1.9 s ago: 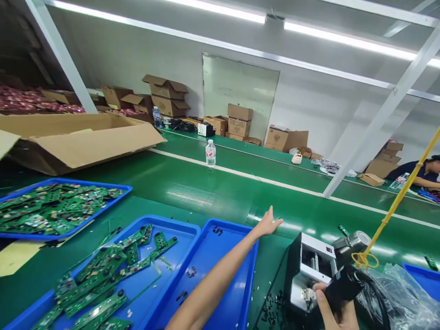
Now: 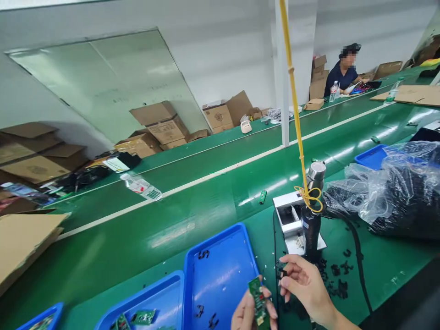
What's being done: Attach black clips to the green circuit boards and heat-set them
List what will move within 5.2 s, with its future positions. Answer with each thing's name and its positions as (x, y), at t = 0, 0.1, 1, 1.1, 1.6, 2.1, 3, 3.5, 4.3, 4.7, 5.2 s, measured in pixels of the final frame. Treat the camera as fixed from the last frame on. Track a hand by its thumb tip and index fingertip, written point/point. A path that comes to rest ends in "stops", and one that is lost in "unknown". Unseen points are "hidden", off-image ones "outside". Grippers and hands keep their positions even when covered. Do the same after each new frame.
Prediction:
black electric screwdriver: (311, 229) (311, 229) (311, 229) (311, 229) (311, 229) (311, 229) (320, 229) (326, 238) (323, 237) (315, 242) (322, 224)
green circuit board: hidden (274, 301) (281, 308) (282, 308) hidden hidden (299, 261) (299, 258) stops
small black clip: (282, 270) (284, 272) (284, 287) hidden hidden hidden hidden hidden hidden hidden hidden
right hand: (281, 277)/(277, 269) (287, 275)/(282, 274) (290, 287)/(277, 288) (291, 287)/(277, 285) (291, 290)/(279, 289) (303, 287)/(290, 299) (297, 232)/(301, 234) (302, 237)/(309, 242) (296, 239)/(299, 234) (290, 244)/(298, 252) (298, 230)/(299, 226)

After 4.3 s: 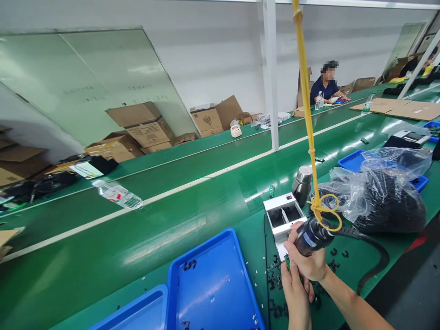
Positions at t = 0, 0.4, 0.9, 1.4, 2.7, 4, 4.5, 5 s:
black electric screwdriver: (311, 237) (304, 243) (311, 225) (312, 235) (292, 245) (293, 225) stops
green circuit board: (287, 262) (288, 261) (289, 260) (289, 260) hidden (270, 285) (282, 291) (280, 283)
small black clip: hidden hidden hidden hidden hidden hidden (296, 278) (288, 286)
left hand: (292, 259)/(297, 266) (292, 260)/(295, 258) (290, 260)/(297, 269) (290, 260)/(296, 269) (297, 260)/(301, 262) (280, 285)/(259, 272) (289, 287)/(279, 277) (285, 286)/(278, 278)
right hand: (286, 242)/(289, 236) (280, 247)/(288, 254) (288, 232)/(289, 229) (289, 240)/(295, 248) (271, 254)/(274, 249) (313, 278)/(300, 279) (298, 278)/(295, 285) (286, 292)/(285, 289)

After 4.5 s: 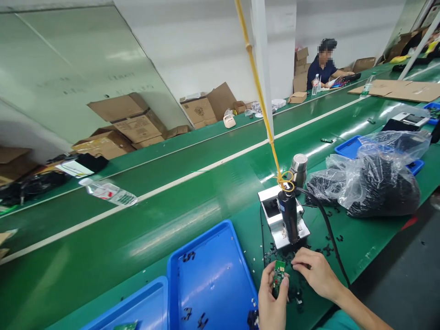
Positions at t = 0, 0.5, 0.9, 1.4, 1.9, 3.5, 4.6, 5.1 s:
black electric screwdriver: (289, 214) (289, 214) (289, 214) (289, 214) (289, 214) (315, 216) (315, 223) (315, 218)
green circuit board: (278, 276) (276, 269) (277, 273) (279, 279) (280, 292) (293, 252) (292, 250) (292, 245)
small black clip: (291, 264) (283, 272) (285, 262) hidden hidden hidden hidden hidden
left hand: (285, 272)/(276, 263) (281, 272)/(274, 265) (282, 273)/(275, 263) (280, 281)/(279, 266) (286, 290)/(285, 275) (288, 245)/(293, 248) stops
right hand: (294, 264)/(290, 270) (281, 277)/(281, 275) (286, 261)/(282, 264) (285, 267)/(275, 267) (288, 269)/(281, 280) (283, 225)/(290, 226) (285, 230)/(292, 219) (283, 227)/(289, 208)

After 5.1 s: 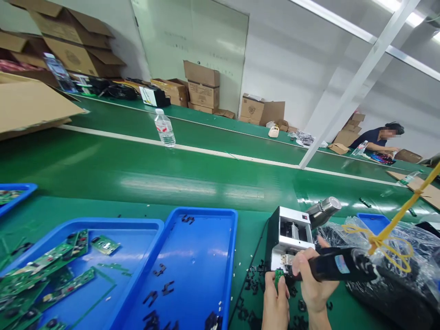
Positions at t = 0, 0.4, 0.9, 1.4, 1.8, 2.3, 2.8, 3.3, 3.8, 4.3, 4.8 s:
black electric screwdriver: (337, 265) (328, 260) (336, 267) (328, 264) (322, 262) (342, 262) (309, 249) (312, 255) stops
green circuit board: (279, 278) (279, 278) (279, 278) (279, 278) (278, 277) (269, 281) (246, 191) (251, 195) stops
green circuit board: (104, 245) (104, 245) (104, 245) (104, 245) (104, 245) (104, 245) (104, 245) (108, 245) (110, 245) (218, 287) (253, 308)
small black clip: hidden hidden hidden hidden hidden hidden hidden hidden (246, 298) (249, 293) (256, 290)
right hand: (301, 252)/(314, 239) (298, 249)/(303, 251) (303, 253)/(316, 245) (294, 252)/(308, 243) (289, 252)/(297, 249) (308, 255)/(320, 240) (295, 272)/(308, 261) (249, 290)/(245, 282) (247, 304)/(244, 309) (249, 296)/(243, 297) (260, 288)/(249, 281)

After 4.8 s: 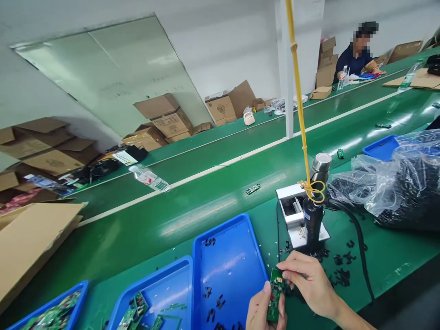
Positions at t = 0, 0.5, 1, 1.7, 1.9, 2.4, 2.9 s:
black electric screwdriver: (313, 221) (313, 221) (313, 221) (320, 227) (334, 229) (327, 222) (339, 239)
green circuit board: (275, 294) (279, 300) (284, 295) (292, 288) (292, 283) (297, 256) (299, 250)
left hand: (274, 282)/(280, 305) (274, 280)/(284, 319) unknown
right hand: (282, 270)/(273, 269) (283, 275)/(273, 273) (291, 277)/(282, 284) (308, 240)/(309, 226) (319, 235)/(318, 216) (301, 223)/(310, 220) (312, 230)/(325, 211)

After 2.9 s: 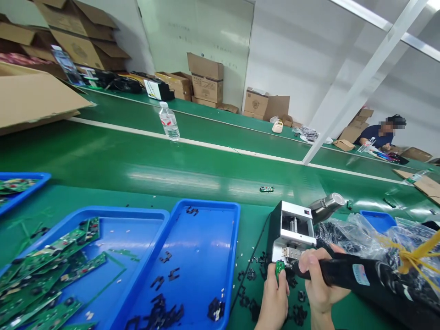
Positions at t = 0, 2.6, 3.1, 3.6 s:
black electric screwdriver: (347, 274) hidden hidden (336, 260)
left hand: (286, 269)/(284, 277) (287, 268)/(281, 263) (288, 268)/(282, 259) (286, 276)/(283, 277)

